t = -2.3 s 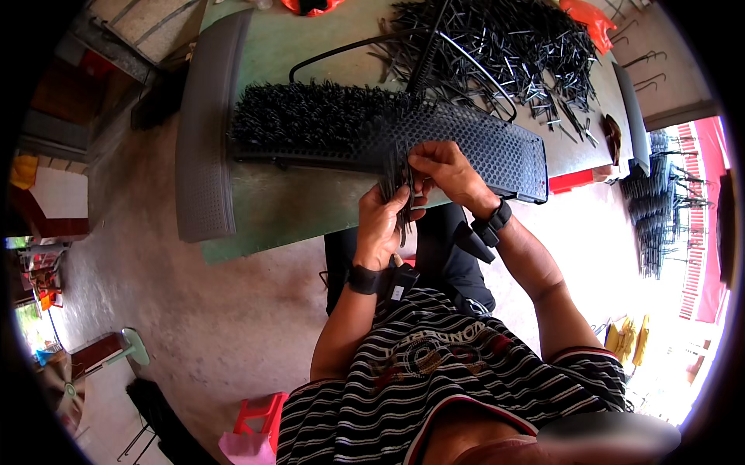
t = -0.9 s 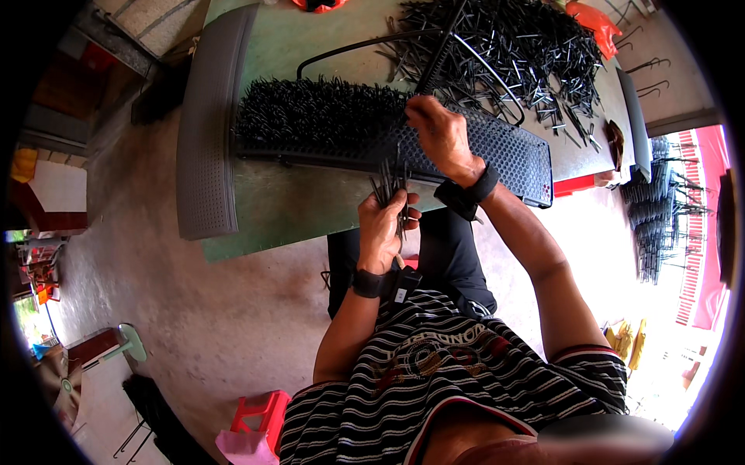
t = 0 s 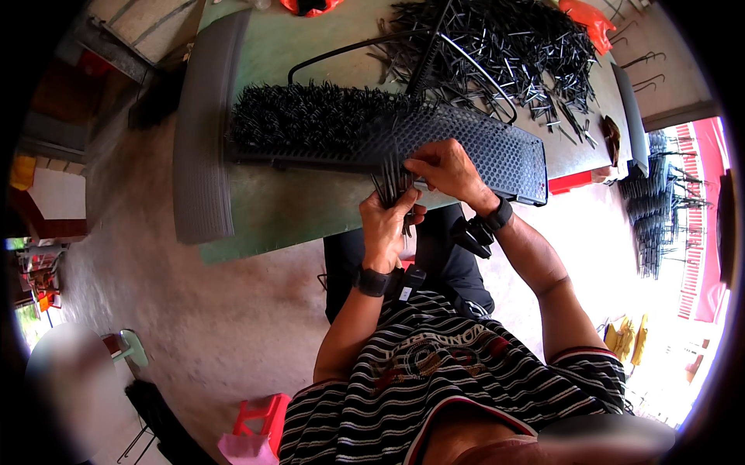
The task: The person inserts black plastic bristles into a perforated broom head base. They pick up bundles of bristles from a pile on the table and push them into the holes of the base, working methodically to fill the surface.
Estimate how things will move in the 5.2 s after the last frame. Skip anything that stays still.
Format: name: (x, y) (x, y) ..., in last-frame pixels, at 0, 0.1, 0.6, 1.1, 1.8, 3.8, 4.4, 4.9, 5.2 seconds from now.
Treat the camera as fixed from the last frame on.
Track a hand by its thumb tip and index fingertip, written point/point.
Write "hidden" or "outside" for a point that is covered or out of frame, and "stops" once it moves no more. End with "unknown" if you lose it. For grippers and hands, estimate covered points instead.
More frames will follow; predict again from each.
small bundle of black bristles: (396, 192) (397, 191) (394, 190) (391, 191) (407, 205) (363, 199) (365, 194) (358, 198) (359, 197)
left hand: (413, 189)/(411, 185) (414, 188)/(413, 185) (403, 187)/(411, 190) (404, 189)/(409, 189) (380, 183)/(422, 196) (372, 196)/(374, 190) (376, 192)/(378, 184) (368, 194)/(370, 189) (368, 193)/(369, 190)
right hand: (413, 165)/(416, 165) (419, 151)/(417, 151) (432, 98)/(437, 87) (421, 126)/(404, 104) (432, 208)/(421, 194) (377, 123)/(378, 114) (386, 133)/(389, 131) (381, 119)/(389, 106) (370, 128)/(373, 119)

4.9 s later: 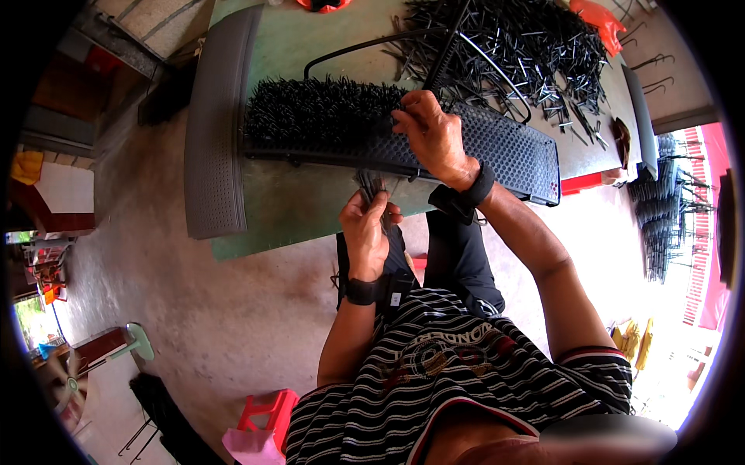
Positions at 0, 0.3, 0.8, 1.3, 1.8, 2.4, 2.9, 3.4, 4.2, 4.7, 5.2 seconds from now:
right hand: (398, 116)/(405, 103) (386, 125)/(389, 116) (409, 131)/(410, 123) (394, 132)/(391, 126) (396, 148)/(399, 141) (386, 141)/(381, 132) (389, 151)/(392, 155) (384, 135)/(384, 121) (421, 114)/(423, 101) (409, 117)/(412, 107) (417, 214)/(398, 202)

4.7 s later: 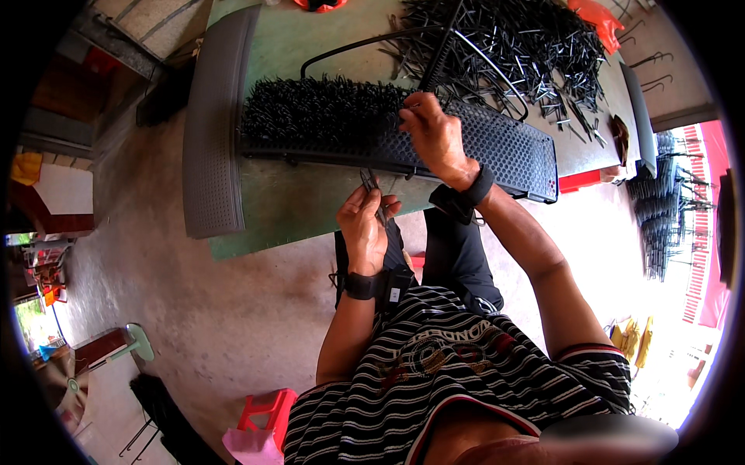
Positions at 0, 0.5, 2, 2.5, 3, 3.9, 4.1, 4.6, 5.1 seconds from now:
small bundle of black bristles: (372, 191) (384, 191) (404, 195) (472, 107) (459, 102) hidden hidden hidden hidden
left hand: (376, 188)/(378, 180) (381, 184)/(384, 175) (405, 189)/(412, 182) (439, 188)/(444, 184) (433, 185)/(437, 179) (446, 176)/(452, 162) (476, 161)/(481, 147) (479, 162)/(475, 156) (475, 160)/(471, 150)
right hand: (405, 115)/(408, 105) (414, 212)/(394, 200) (404, 180)/(403, 171) (479, 102)/(476, 95) (462, 96)/(462, 90) (546, 113)/(543, 100) (610, 117)/(611, 103) (554, 71)/(571, 78) (501, 82)/(523, 73)

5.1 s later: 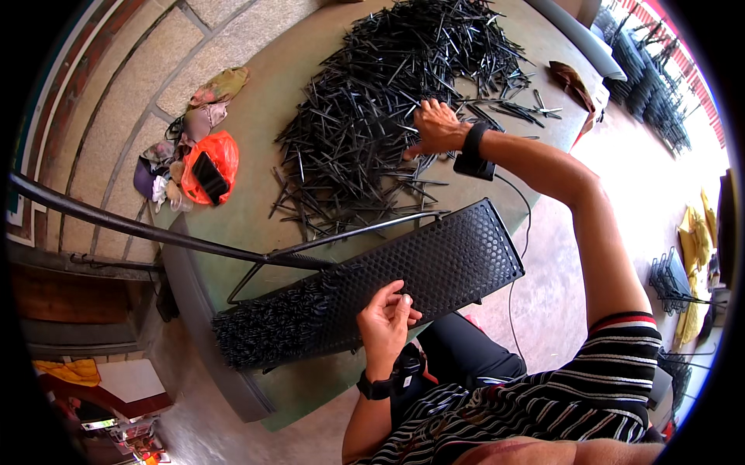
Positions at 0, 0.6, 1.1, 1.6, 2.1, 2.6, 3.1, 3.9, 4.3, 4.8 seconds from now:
thick bundle of black bristles: hidden hidden hidden hidden hidden hidden hidden (446, 100) (439, 113) (460, 134)
left hand: (408, 297)/(404, 283) (410, 296)/(404, 281) (410, 295)/(403, 281) (409, 294)/(404, 279) (413, 300)/(409, 284) (474, 292)/(474, 266) (491, 282)/(494, 260) (497, 229)/(491, 197) (460, 159)/(443, 147) (481, 150)/(467, 127)
right hand: (408, 156)/(425, 121) (414, 156)/(417, 128) (415, 152)/(419, 131) (474, 142)/(468, 115) (482, 163)/(460, 103) (475, 142)/(467, 116) (468, 130)/(458, 112) (463, 103)/(459, 95) (443, 135)/(450, 117) (456, 157)/(463, 134)

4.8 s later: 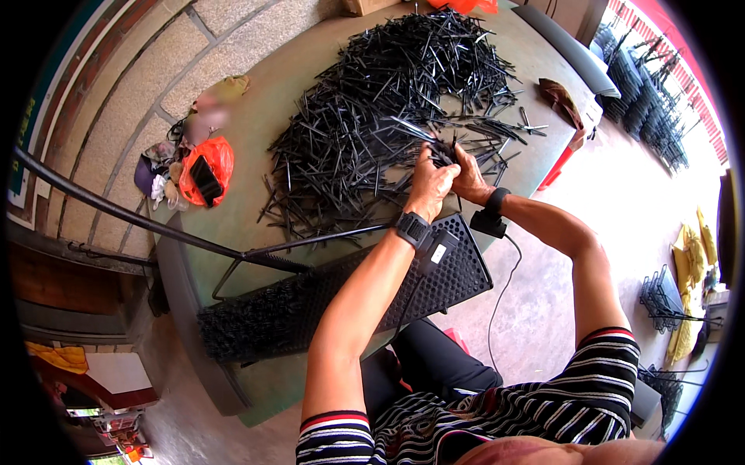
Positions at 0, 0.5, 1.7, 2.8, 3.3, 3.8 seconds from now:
thick bundle of black bristles: (439, 150) (444, 154) (390, 140) (387, 149) (372, 237) (362, 348)
left hand: (457, 165)/(445, 143) (466, 169)/(448, 139) (403, 134)/(404, 124) (388, 131)/(392, 129) (395, 237)/(398, 232) (389, 360)/(386, 350)
right hand: (435, 172)/(442, 150) (435, 173)/(444, 146) (361, 124)/(361, 116) (384, 125)/(379, 120) (361, 177)/(360, 151) (292, 342)/(309, 327)

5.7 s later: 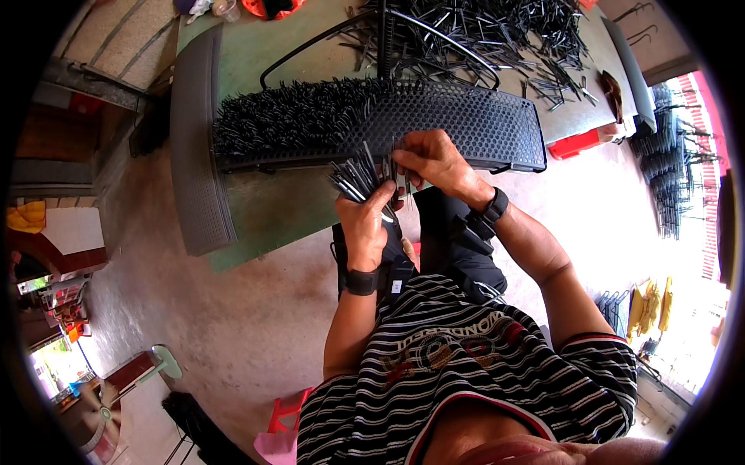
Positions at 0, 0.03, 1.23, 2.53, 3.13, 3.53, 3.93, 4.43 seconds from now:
right hand: (396, 155)/(404, 165) (396, 157)/(404, 167) (411, 210)/(402, 184) (414, 145)/(409, 149) (415, 81)/(417, 70) (396, 82)/(397, 74) (389, 110)/(395, 108) (421, 71)/(423, 62)

